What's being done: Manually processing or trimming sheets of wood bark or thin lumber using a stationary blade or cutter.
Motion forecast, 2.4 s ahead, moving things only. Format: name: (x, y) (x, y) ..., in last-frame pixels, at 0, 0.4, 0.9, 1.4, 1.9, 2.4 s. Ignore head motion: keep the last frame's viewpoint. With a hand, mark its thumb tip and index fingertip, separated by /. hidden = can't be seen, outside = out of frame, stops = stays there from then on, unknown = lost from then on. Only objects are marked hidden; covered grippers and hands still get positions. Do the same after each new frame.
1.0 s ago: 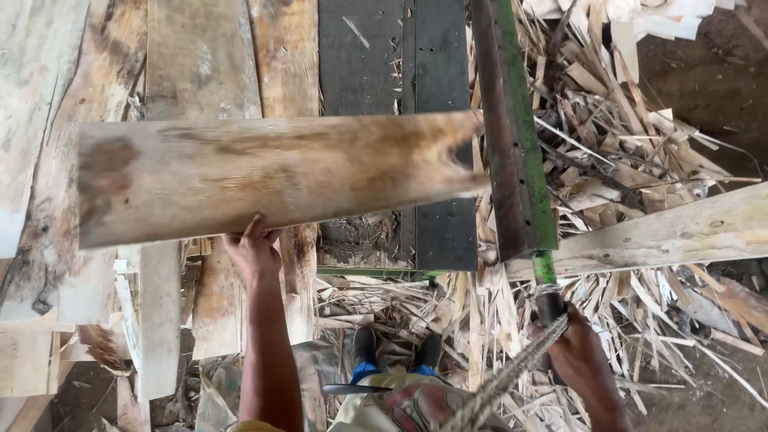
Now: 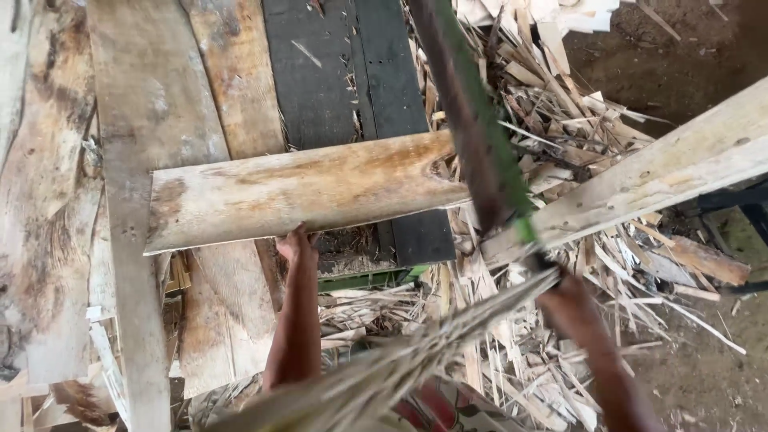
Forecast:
short wood veneer sheet: (302, 192) (292, 194) (245, 205) (251, 228) (361, 199) (385, 186)
green cutter blade lever with black handle: (482, 138) (457, 159) (463, 155) stops
left hand: (301, 227)/(286, 229) (301, 220)/(284, 221) (245, 236)/(241, 231) (212, 220)/(215, 211) (349, 285)/(345, 271) (366, 273)/(352, 251)
right hand: (530, 289)/(526, 264) (492, 294)/(495, 285) (510, 297)/(495, 289) (394, 286)/(392, 274) (429, 274)/(427, 276) (449, 285)/(445, 282)

